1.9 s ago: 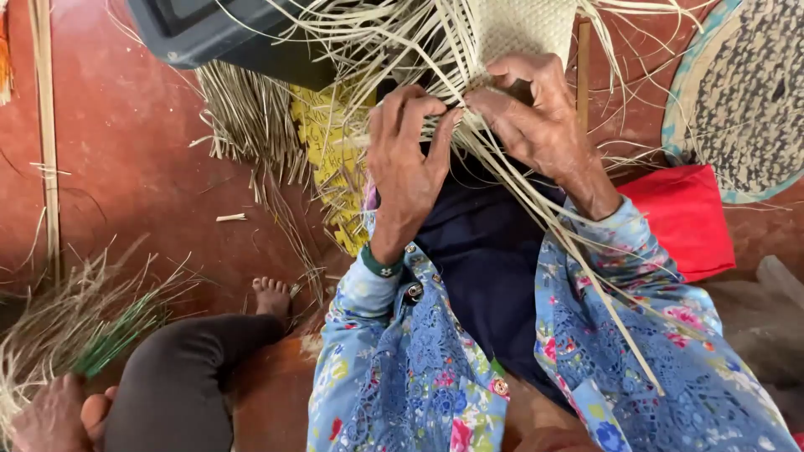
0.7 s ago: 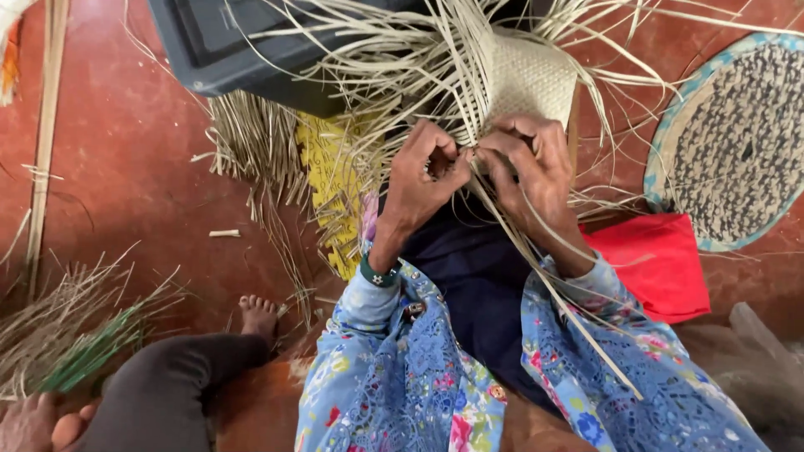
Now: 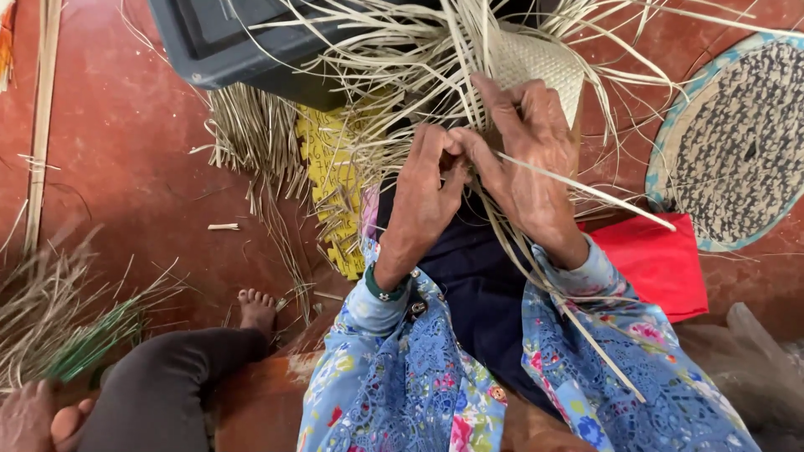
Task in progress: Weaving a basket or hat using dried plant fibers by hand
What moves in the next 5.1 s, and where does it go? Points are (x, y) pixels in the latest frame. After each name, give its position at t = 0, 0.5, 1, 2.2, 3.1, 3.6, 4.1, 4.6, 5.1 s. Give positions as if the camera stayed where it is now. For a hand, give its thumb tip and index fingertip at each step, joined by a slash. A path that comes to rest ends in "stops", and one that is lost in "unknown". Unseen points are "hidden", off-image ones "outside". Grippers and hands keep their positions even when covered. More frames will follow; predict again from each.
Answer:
left hand: (463, 169)/(457, 147) (475, 165)/(460, 155) (476, 154)/(465, 148) (485, 138)/(469, 134) (486, 130)/(438, 116) (482, 132)/(459, 132) (488, 132)/(429, 81) (495, 126)/(423, 58) (479, 127)/(437, 62)
right hand: (453, 132)/(474, 78) (477, 135)/(481, 125) (492, 144)/(489, 134) (484, 119)/(485, 113) (493, 137)/(492, 118) (493, 132)/(482, 120) (490, 141)/(501, 145) (634, 154)/(660, 138) (491, 131)/(487, 124)

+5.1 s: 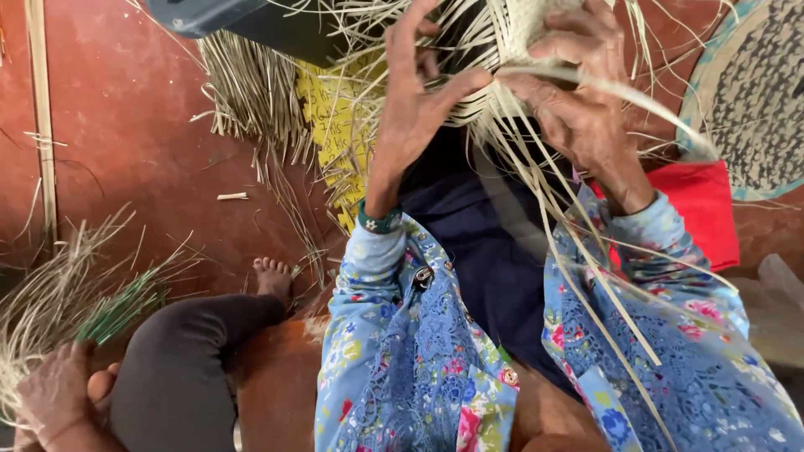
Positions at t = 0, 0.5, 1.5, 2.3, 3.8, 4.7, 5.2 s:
left hand: (490, 78)/outside (471, 101)/(457, 103) (486, 92)/(469, 90) (482, 95)/(468, 91) (497, 83)/(464, 65) (494, 87)/(469, 91) (494, 80)/(411, 32)
right hand: (504, 82)/(499, 74) (498, 82)/(495, 75) (506, 84)/(490, 39) (501, 86)/(494, 80) (514, 95)/(498, 87) (503, 85)/(485, 61) (494, 110)/(527, 84)

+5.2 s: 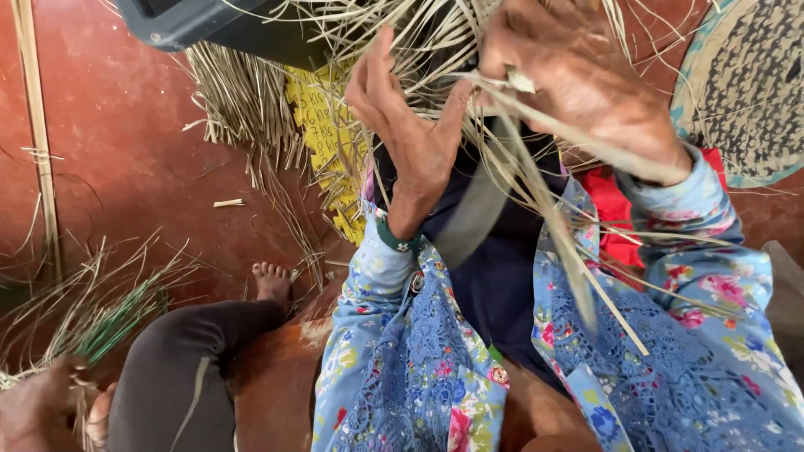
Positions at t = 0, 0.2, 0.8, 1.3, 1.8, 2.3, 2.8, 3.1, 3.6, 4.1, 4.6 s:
left hand: (474, 77)/(385, 33) (480, 76)/(385, 1) (487, 71)/outside (487, 117)/(387, 34) (474, 89)/(457, 69) (471, 77)/(453, 40) (467, 81)/(472, 35) (471, 76)/(462, 34) (462, 90)/(461, 69) (464, 95)/(468, 46) (483, 84)/(465, 52)
right hand: (474, 108)/(506, 81) (532, 110)/(542, 72) (495, 73)/(496, 56) (501, 76)/(486, 70) (500, 81)/(481, 75) (479, 90)/(484, 38) (466, 76)/(480, 30) (483, 72)/(479, 48) (499, 75)/(485, 49) (489, 72)/(491, 63) (502, 92)/(486, 86)

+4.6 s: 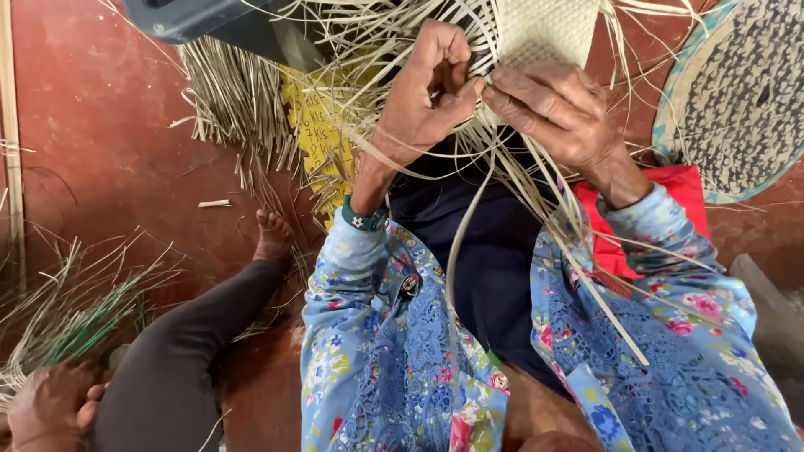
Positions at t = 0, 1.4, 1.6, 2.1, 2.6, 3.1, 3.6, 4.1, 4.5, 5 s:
partly woven straw basket: (523, 40) (529, 42) (524, 41) (526, 42) (521, 42) (520, 49) (512, 51) (512, 52) (506, 47) (496, 46)
left hand: (483, 93)/(468, 61) (482, 88)/(468, 56) (482, 82)/(460, 58) (487, 80)/(461, 49) (493, 68)/(461, 47) (486, 60)/(459, 52) (471, 104)/(458, 92) (401, 90)/(399, 91) (325, 96)/(327, 93) (418, 103)/(415, 82)
right hand: (499, 102)/(485, 95) (502, 111)/(504, 101) (558, 100)/(525, 104) (575, 46)/(592, 61) (514, 86)/(496, 77) (502, 77)/(481, 78) (495, 114)/(480, 86) (489, 91)/(479, 82) (480, 87)/(469, 80) (472, 89)/(458, 79)

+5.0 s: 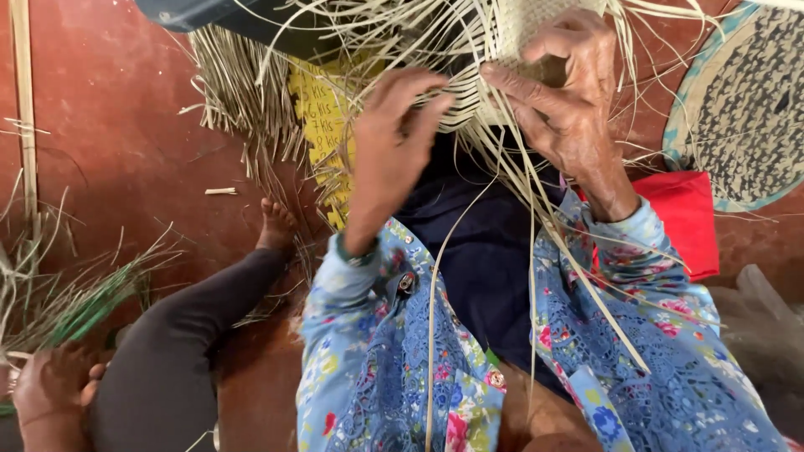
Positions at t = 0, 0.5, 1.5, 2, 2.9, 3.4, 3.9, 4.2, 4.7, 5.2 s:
partly woven straw basket: (520, 43) (521, 46) (526, 44) (541, 40) (546, 42) (541, 47) (545, 47) (546, 44) (544, 44) (550, 51)
left hand: (438, 97)/(437, 77) (478, 89)/(471, 48) (488, 88)/(480, 68) (499, 83)/(487, 58) (499, 82)/(497, 52) (497, 86)/(495, 59) (505, 83)/(500, 50) (505, 83)/(499, 46) (514, 87)/(500, 44) (520, 78)/(500, 49)
right hand: (493, 86)/(480, 74) (498, 85)/(486, 73) (490, 63)/(498, 41) (506, 96)/(510, 93) (510, 61)/(519, 40) (522, 69)/(533, 52) (520, 77)/(535, 69) (507, 66)/(524, 64) (520, 94)/(518, 96) unknown

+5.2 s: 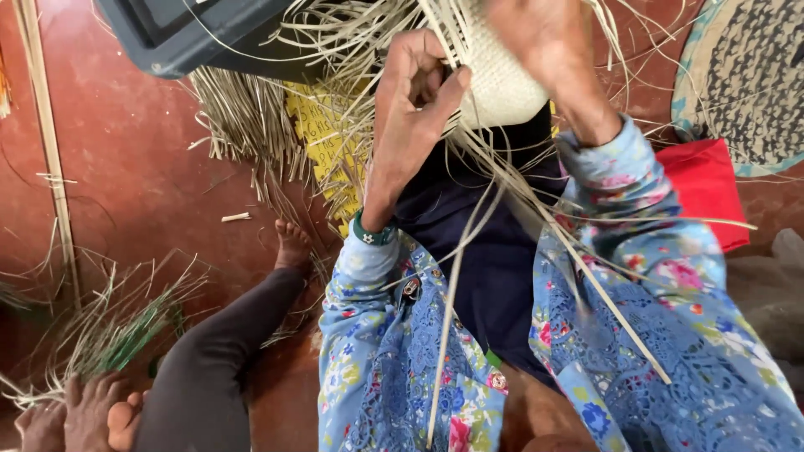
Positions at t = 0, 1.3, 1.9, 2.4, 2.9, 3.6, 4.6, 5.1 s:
partly woven straw basket: (495, 50) (489, 45) (492, 40) (498, 41) (488, 45) (479, 44) (478, 44) (473, 49)
left hand: (471, 81)/(446, 55) (465, 77)/(432, 47) (463, 75)/(424, 34) (464, 75)/(438, 53) (458, 75)/(432, 32) (460, 76)/(456, 55) (473, 90)/(426, 75) (463, 88)/(398, 85)

